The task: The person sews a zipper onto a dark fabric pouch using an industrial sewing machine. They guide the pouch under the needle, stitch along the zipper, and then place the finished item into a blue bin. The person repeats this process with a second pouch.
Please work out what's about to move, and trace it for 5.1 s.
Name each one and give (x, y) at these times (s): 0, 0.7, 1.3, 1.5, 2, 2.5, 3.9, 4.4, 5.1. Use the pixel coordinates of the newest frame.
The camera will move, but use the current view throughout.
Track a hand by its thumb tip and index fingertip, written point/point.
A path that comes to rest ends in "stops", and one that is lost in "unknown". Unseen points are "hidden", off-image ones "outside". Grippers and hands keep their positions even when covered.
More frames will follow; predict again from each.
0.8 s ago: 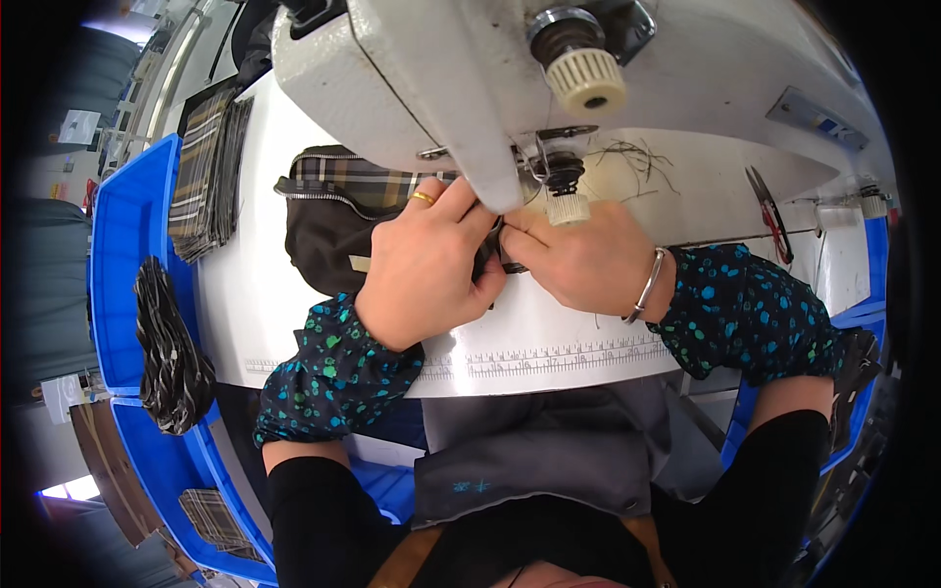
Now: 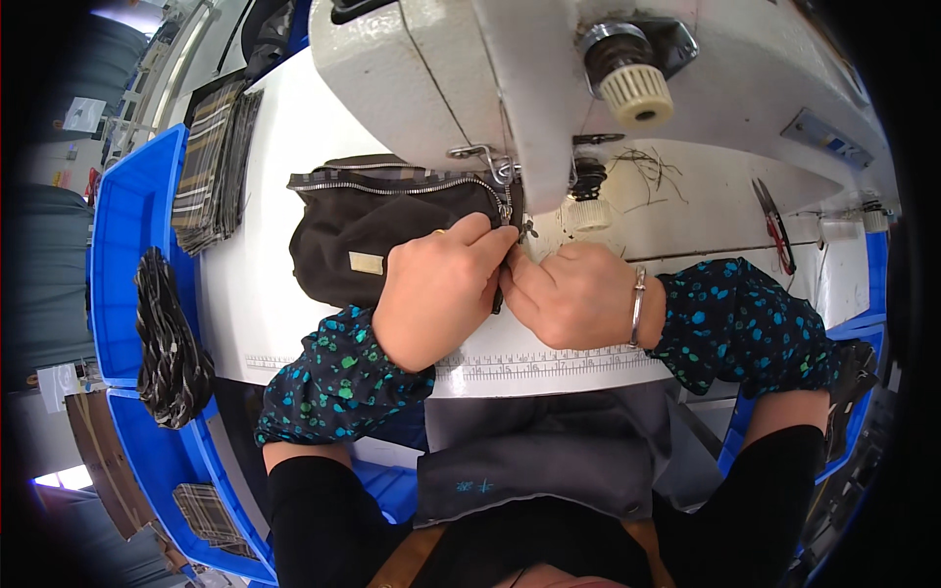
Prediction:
dark fabric zipper pouch: (385, 232) (391, 232) (383, 232) (383, 226) (380, 221) (380, 212) (383, 217) (382, 217) (374, 201)
left hand: (492, 262)/(509, 233) (476, 270)/(512, 234) (500, 261)/(521, 213) (500, 244)/(519, 199) (500, 238)/(507, 203) (491, 245)/(501, 212) (488, 234)/(504, 212) (495, 244)/(505, 216) (486, 216)/(495, 186)
right hand: (530, 299)/(519, 276) (534, 296)/(537, 276) (535, 295)/(533, 272) (538, 282)/(532, 258) (541, 276)/(526, 246) (542, 268)/(530, 242) (540, 278)/(529, 245) (540, 294)/(529, 259) (542, 296)/(531, 262)

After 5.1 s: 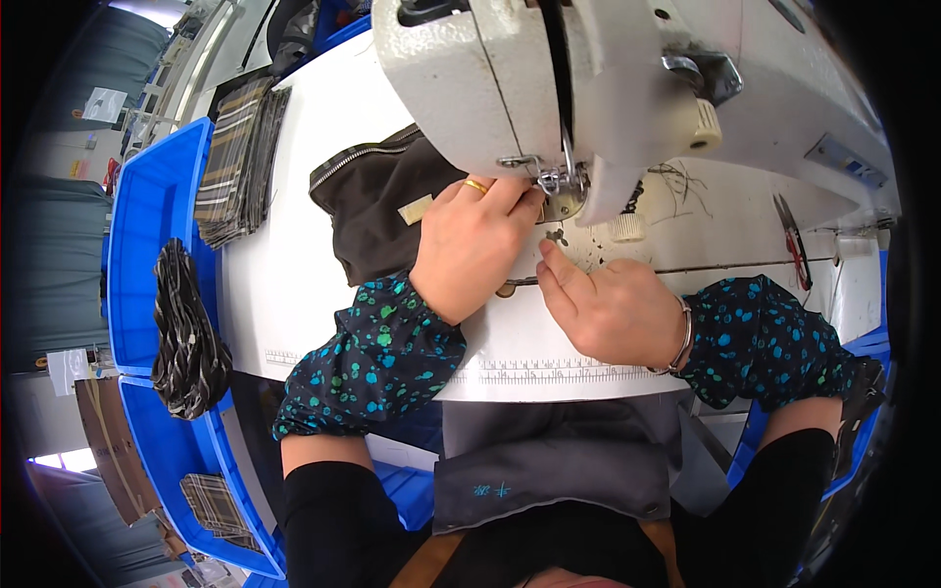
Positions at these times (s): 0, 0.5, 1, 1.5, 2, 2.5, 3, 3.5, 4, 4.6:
dark fabric zipper pouch: (406, 203) (390, 192) (464, 323) (480, 347) (492, 347) (486, 265) (481, 226) (484, 228) (476, 217) (475, 217)
left hand: (516, 222)/(526, 193) (479, 227)/(513, 195) (511, 242)/(523, 201) (520, 269)/(529, 237) (541, 266)/(536, 241) (526, 325)/(556, 293) (510, 282)/(553, 253) (505, 235)/(534, 209) (489, 308)/(522, 276) (515, 321)/(540, 293)
right hand: (568, 303)/(559, 269) (561, 300)/(553, 270) (548, 319)/(550, 300) (556, 339)/(551, 312) (569, 316)/(565, 284) (572, 374)/(568, 340) (567, 334)/(568, 305) (565, 288)/(553, 261) (567, 315)/(555, 299) (569, 333)/(567, 313)

